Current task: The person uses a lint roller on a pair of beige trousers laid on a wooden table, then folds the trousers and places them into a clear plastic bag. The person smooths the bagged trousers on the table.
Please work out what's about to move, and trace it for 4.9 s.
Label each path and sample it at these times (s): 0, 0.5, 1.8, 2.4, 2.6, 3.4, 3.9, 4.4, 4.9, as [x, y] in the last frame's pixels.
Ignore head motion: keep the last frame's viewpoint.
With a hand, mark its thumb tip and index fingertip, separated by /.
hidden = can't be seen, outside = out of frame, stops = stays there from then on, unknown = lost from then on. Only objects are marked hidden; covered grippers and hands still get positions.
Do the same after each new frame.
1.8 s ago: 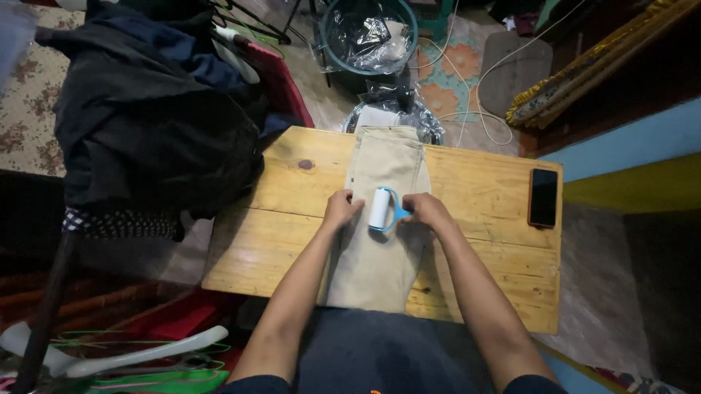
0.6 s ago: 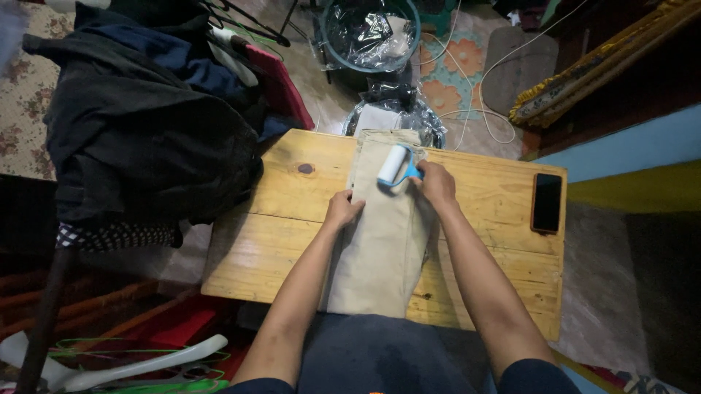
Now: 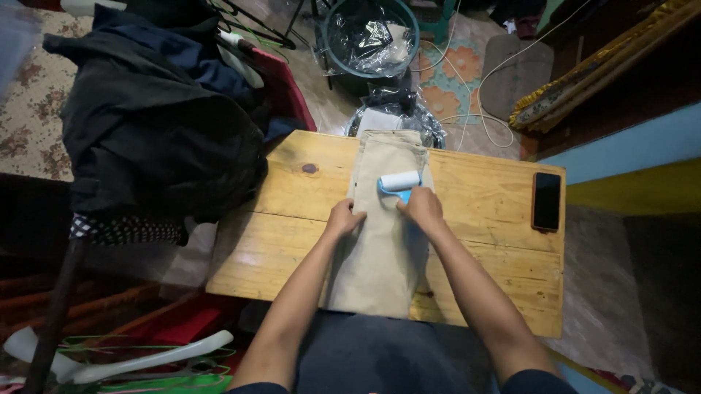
blue and white lint roller: [401, 186] [371, 222] [367, 210] [355, 297] [354, 304] [396, 272] [408, 210] [414, 160] [393, 187]
left hand: [367, 212]/[358, 208] [353, 255]/[347, 252] [346, 267]/[343, 273] [325, 256]/[324, 263] [340, 263]/[338, 263] [385, 327]/[391, 303] [379, 326]/[396, 306] [377, 313]/[387, 310] [369, 263]/[372, 261]
right hand: [396, 200]/[414, 202] [362, 232]/[384, 240] [357, 224]/[375, 233] [351, 318]/[369, 309] [365, 317]/[372, 306] [390, 291]/[405, 293] [399, 223]/[414, 229] [405, 171]/[420, 178] [387, 197]/[400, 207]

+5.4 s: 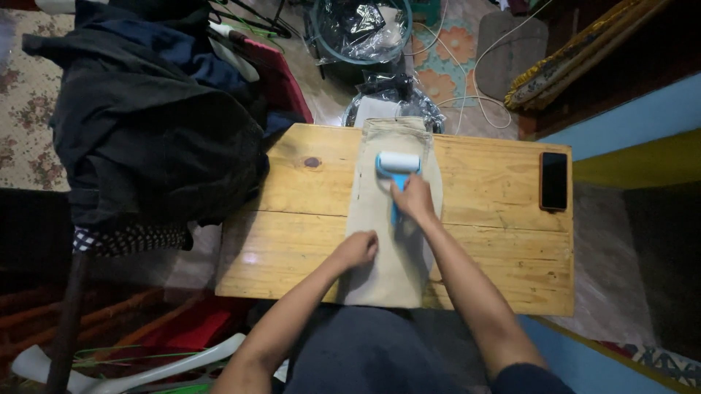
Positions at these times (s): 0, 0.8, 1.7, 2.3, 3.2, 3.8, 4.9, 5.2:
blue and white lint roller: [399, 171] [383, 288] [472, 251] stops
beige trousers: [388, 212] [388, 212] [393, 216] [392, 223] [394, 246] [395, 213] [392, 213] [389, 216]
left hand: [376, 247]/[375, 245] [357, 252]/[354, 246] [348, 303]/[337, 296] [356, 328]/[349, 310] [377, 379]/[377, 376] [366, 227]/[366, 209] [369, 244]/[384, 220] [370, 183]/[370, 183]
right hand: [391, 182]/[404, 191] [384, 308]/[398, 298] [470, 258]/[485, 257] [406, 293]/[409, 287] [384, 305]/[386, 299] [395, 275]/[401, 272] [423, 226]/[427, 217] [426, 176]/[430, 171]

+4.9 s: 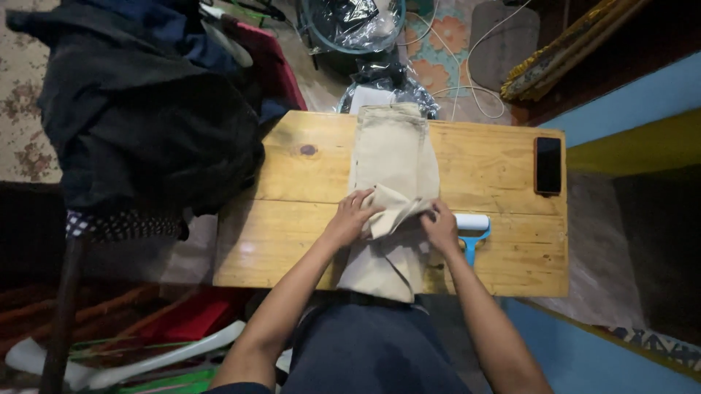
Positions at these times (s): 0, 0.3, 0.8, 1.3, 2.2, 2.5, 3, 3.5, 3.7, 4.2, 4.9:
blue and white lint roller: [472, 232] [472, 232] [472, 232] [472, 232] [472, 232] [472, 232] [472, 232] [469, 234] [467, 231] [404, 205] [391, 156]
left hand: [368, 233]/[382, 209] [368, 172]/[367, 173] [365, 138]/[360, 137] [365, 149]/[357, 144] [347, 277]/[340, 273] [343, 286]/[338, 280] [345, 285]/[340, 279] [350, 270]/[340, 258] [377, 283]/[378, 270] [386, 296]/[394, 279] [375, 252]/[380, 244]
right hand: [421, 214]/[424, 206] [423, 165]/[426, 160] [413, 143]/[414, 141] [413, 156]/[417, 153] [404, 282]/[412, 278] [408, 289]/[410, 286] [407, 285]/[412, 280] [458, 250]/[476, 249] [456, 251]/[470, 249] [397, 222]/[409, 227] [384, 177]/[397, 181]

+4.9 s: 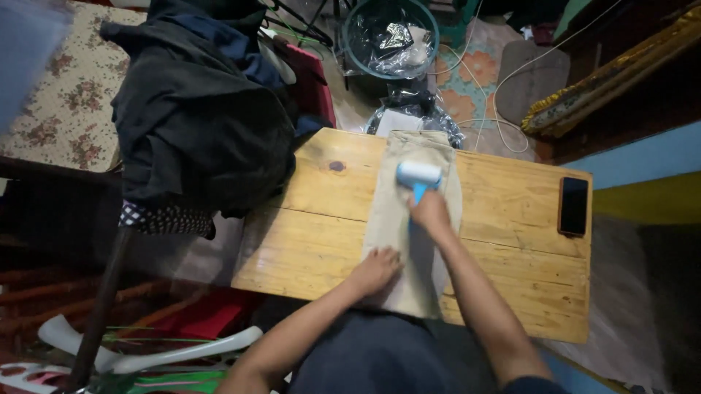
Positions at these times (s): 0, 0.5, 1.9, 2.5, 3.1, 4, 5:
blue and white lint roller: [419, 181] [413, 155] [381, 239] [377, 279] [397, 302] [403, 301] [432, 179]
left hand: [394, 272]/[399, 265] [384, 267]/[389, 242] [357, 294]/[353, 288] [356, 299]/[354, 295] [353, 299]/[352, 293] [380, 340]/[377, 302] [378, 332]/[381, 303]
right hand: [411, 200]/[422, 205] [405, 172]/[417, 178] [369, 257]/[389, 256] [384, 298]/[394, 296] [423, 298]/[419, 300] [392, 327]/[407, 328] [419, 189]/[435, 193]

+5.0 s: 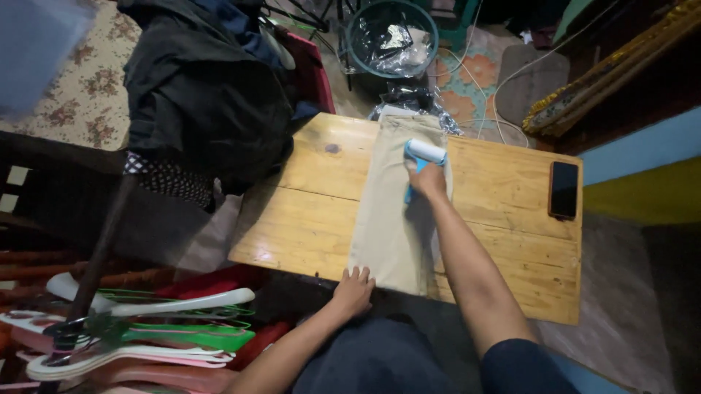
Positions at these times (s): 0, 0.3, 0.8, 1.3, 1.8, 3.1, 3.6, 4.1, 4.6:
blue and white lint roller: [423, 159] [415, 196] [422, 174] [419, 153] [404, 150] [402, 180] [412, 199] [434, 236] [482, 232]
left hand: [369, 307]/[373, 280] [393, 300]/[402, 272] [389, 307]/[409, 284] [386, 291]/[403, 272] [377, 278]/[384, 249] [371, 268]/[383, 255] [364, 275]/[380, 260] [359, 269]/[376, 261] [366, 260]/[378, 249]
right hand: [410, 168]/[427, 174] [402, 213]/[417, 220] [415, 188]/[425, 197] [410, 167]/[421, 175] [396, 164]/[409, 173] [393, 198]/[407, 206] [407, 216]/[418, 225] [455, 243]/[449, 232] [478, 251]/[492, 245]

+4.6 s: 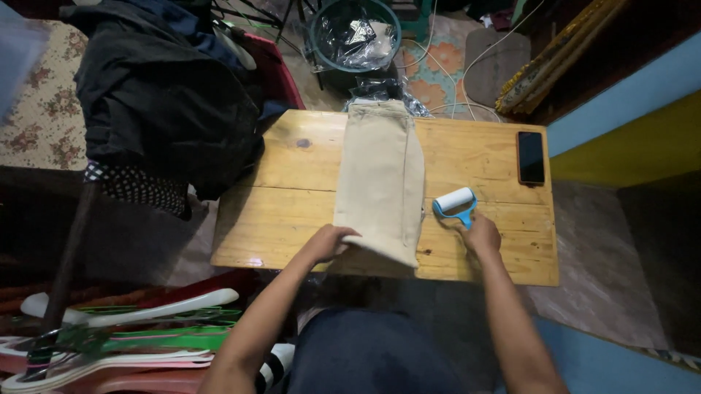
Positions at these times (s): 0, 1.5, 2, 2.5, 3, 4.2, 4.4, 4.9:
beige trousers: [379, 186] [376, 178] [377, 169] stops
left hand: [348, 247]/[359, 236] [351, 148]/[347, 152] [349, 129]/[344, 133] [376, 135]/[372, 114] [375, 151]/[365, 129] [349, 186]/[337, 164] [343, 184]/[330, 163] [384, 203]/[387, 176]
right hand: [455, 226]/[469, 219] [404, 160]/[407, 162] [406, 144]/[411, 151] [380, 146]/[378, 133] [378, 152]/[388, 131] [393, 190]/[408, 169] [411, 188]/[427, 166] [457, 184]/[457, 190]

